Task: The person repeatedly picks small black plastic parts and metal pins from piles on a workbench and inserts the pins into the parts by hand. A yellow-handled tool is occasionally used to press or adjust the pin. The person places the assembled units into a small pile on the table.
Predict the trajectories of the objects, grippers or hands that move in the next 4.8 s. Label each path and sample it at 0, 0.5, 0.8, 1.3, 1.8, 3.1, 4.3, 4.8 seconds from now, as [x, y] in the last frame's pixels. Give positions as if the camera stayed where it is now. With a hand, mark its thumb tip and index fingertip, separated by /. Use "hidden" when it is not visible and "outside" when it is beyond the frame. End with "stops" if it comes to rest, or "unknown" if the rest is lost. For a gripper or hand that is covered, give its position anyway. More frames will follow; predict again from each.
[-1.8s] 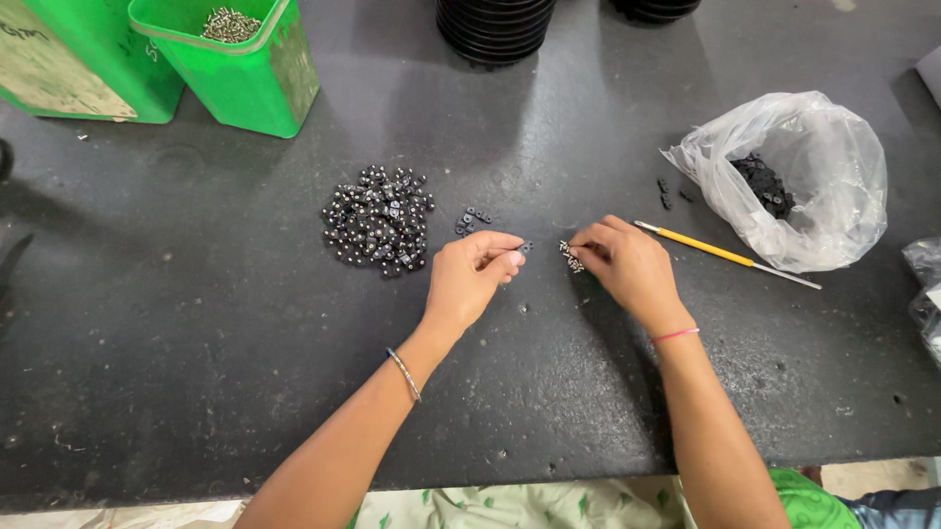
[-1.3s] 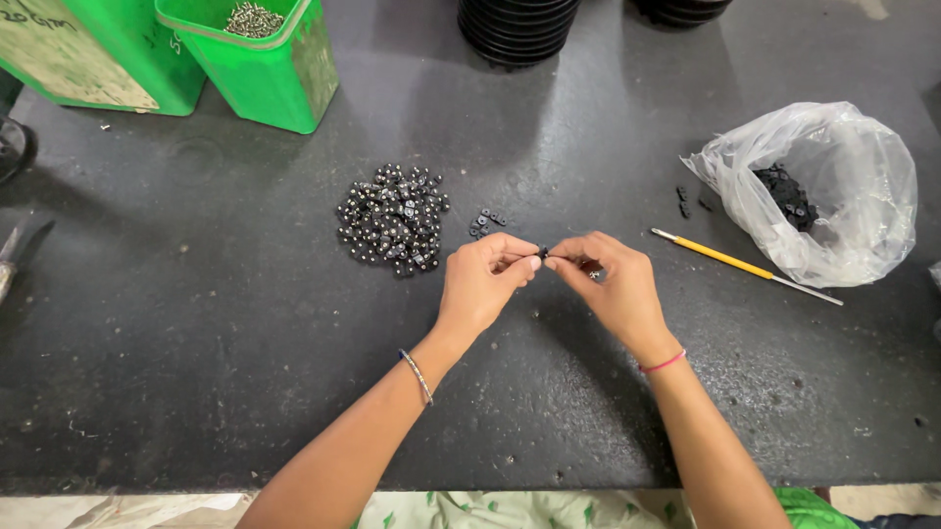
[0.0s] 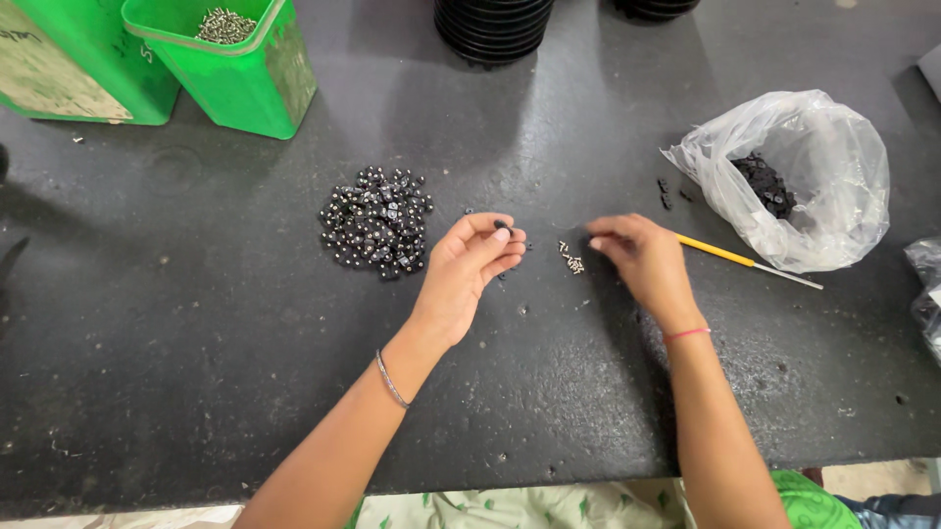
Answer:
yellow-handled metal tool: [729, 256] [729, 256] [729, 256] [729, 256] [729, 256] [729, 256] [729, 256] [671, 237]
small black plastic part: [501, 226] [502, 230] [505, 232] [503, 232] [525, 245] [531, 248] [527, 237] [502, 217]
small metal pin: hidden hidden hidden [560, 243] [533, 247] [535, 248] hidden hidden
left hand: [499, 234]/[509, 225] [507, 240]/[511, 227] [509, 241]/[512, 228] [505, 242]/[511, 229] [524, 255]/[515, 246] [529, 254]/[523, 245] [523, 243]/[530, 228] [495, 226]/[506, 210]
right hand: [595, 241]/[593, 224] [568, 248]/[564, 239] [572, 246]/[569, 236] [568, 242]/[569, 235] [541, 251]/[543, 244] [543, 253]/[541, 239] [575, 243]/[571, 232] [629, 218]/[631, 206]

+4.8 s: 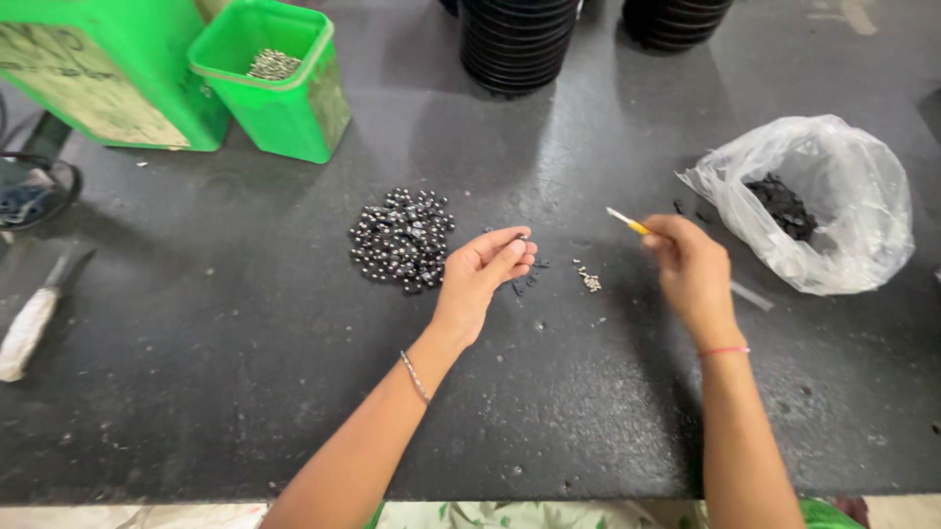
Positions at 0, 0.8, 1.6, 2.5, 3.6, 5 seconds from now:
yellow-handled metal tool: [690, 259] [640, 270] [633, 275] [632, 274] [628, 269] [632, 264]
small black plastic part: [522, 238] [514, 248] [519, 256] stops
left hand: [516, 247]/[526, 231] [508, 252]/[519, 243] [515, 261]/[522, 250] stops
right hand: [648, 241]/[650, 229] [569, 266]/[569, 248] [570, 266]/[567, 254] [573, 270]/[580, 260] [576, 267]/[582, 259] [587, 266]/[592, 262]

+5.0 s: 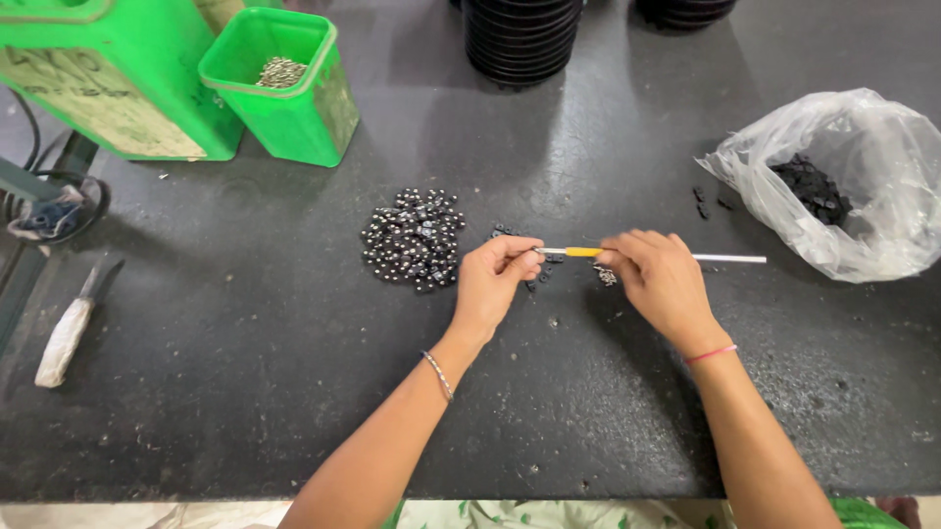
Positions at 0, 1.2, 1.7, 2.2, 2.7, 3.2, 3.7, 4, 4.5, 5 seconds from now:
yellow-handled metal tool: [651, 254] [723, 266] stops
small black plastic part: hidden hidden hidden [547, 258] [549, 260] [560, 265] [569, 270] [562, 258] [535, 244] [537, 252]
left hand: [534, 255]/[539, 244] [522, 265]/[524, 254] [530, 258]/[525, 253] [544, 261]/[543, 254] [546, 264]/[547, 255] [556, 271]/[557, 262] [559, 276]/[561, 268] [554, 264]/[556, 251] [536, 250]/[544, 239] [538, 258]/[540, 250]
right hand: [604, 257]/[609, 253] [646, 240]/[649, 226] [600, 258]/[604, 247] [595, 259]/[600, 251] [583, 263]/[579, 253] [571, 268]/[572, 260] [577, 273]/[575, 264] [596, 256]/[596, 232] [617, 265]/[614, 254] [607, 262]/[610, 254]

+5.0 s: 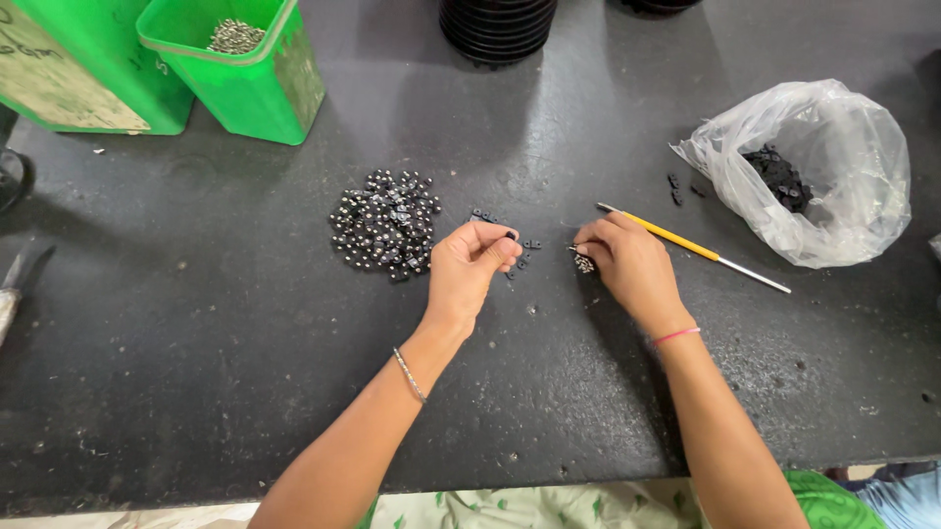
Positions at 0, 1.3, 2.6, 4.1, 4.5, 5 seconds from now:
small black plastic part: [510, 237] [539, 254] hidden hidden hidden hidden
small black plastic part: hidden hidden hidden [534, 253] [533, 246] [497, 223]
small metal pin: [572, 248] [542, 254] hidden hidden hidden hidden
left hand: [512, 243]/[514, 235] [537, 258]/[529, 254] [487, 256]/[485, 250] [524, 253]/[528, 244] [530, 254]/[527, 233] [500, 231]/[507, 219]
right hand: [580, 247]/[582, 240] [550, 260]/[543, 245] [593, 249]/[593, 233] [543, 257]/[544, 247] [546, 258]/[545, 246] [591, 257]/[592, 242]

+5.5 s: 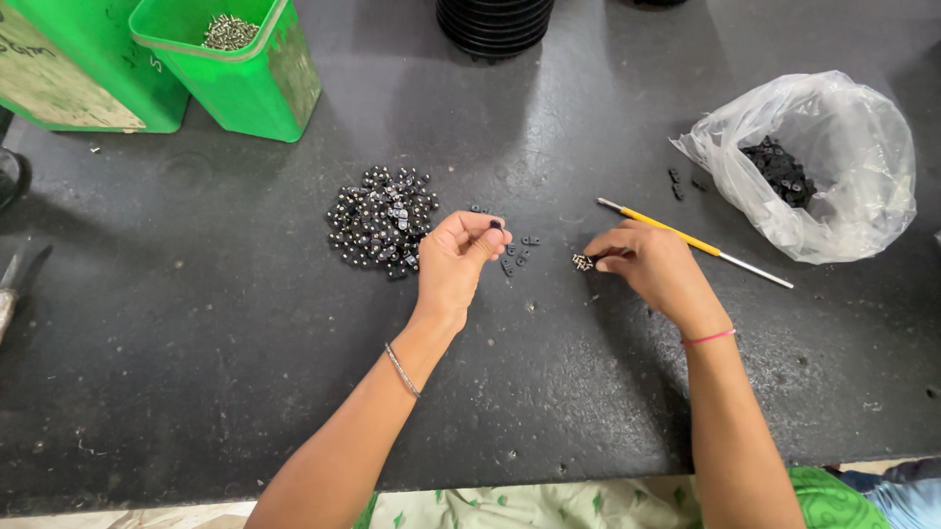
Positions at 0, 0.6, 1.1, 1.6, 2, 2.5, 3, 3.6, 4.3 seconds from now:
small black plastic part: [496, 225] [519, 234] [533, 250] [539, 250] [539, 251] [547, 256] [543, 249] hidden hidden
small metal pin: hidden [584, 259] [551, 249] [544, 251] [544, 252] [550, 253] hidden hidden hidden
left hand: [500, 233]/[500, 225] [513, 244]/[519, 230] [532, 255]/[530, 248] [535, 259]/[534, 253] [536, 261]/[533, 257] [540, 261]/[539, 257] [531, 251]/[528, 245] [497, 257]/[519, 240] [517, 243]/[506, 232]
right hand: [597, 267]/[591, 251] [593, 263]/[587, 254] [563, 250]/[560, 242] [554, 256]/[551, 246] [553, 258]/[549, 248] [558, 252]/[550, 245] [558, 249]/[554, 235] [609, 237]/[608, 221] [576, 242]/[577, 234]

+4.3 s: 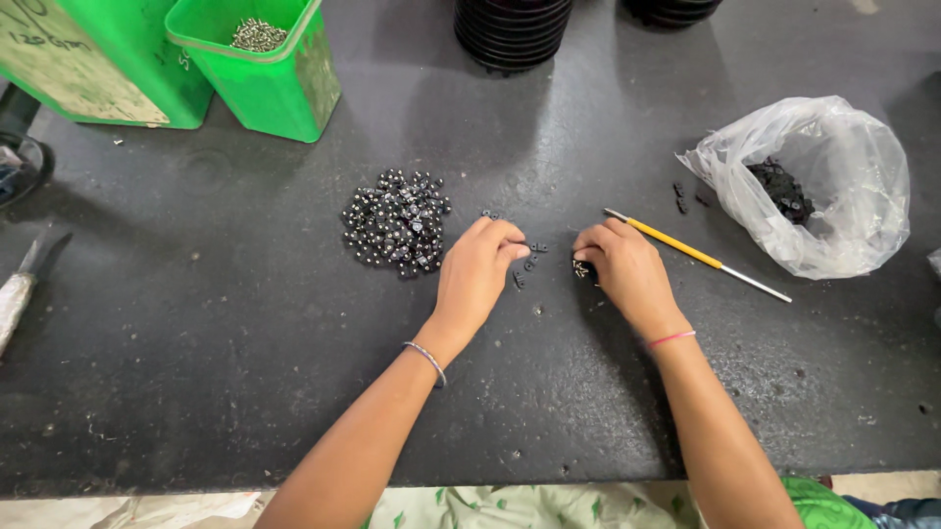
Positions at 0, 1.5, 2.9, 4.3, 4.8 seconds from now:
small black plastic part: [526, 244] [549, 259] [545, 251] hidden hidden
small metal pin: [573, 253] [553, 258] hidden hidden hidden
left hand: [523, 251]/[513, 240] [545, 266]/[545, 257] [540, 260]/[538, 254] [466, 224]/[471, 217] [486, 245]/[482, 235]
right hand: [580, 252]/[582, 245] [561, 259]/[557, 251] [555, 260]/[559, 251] [612, 224]/[612, 209] [593, 264]/[589, 248]

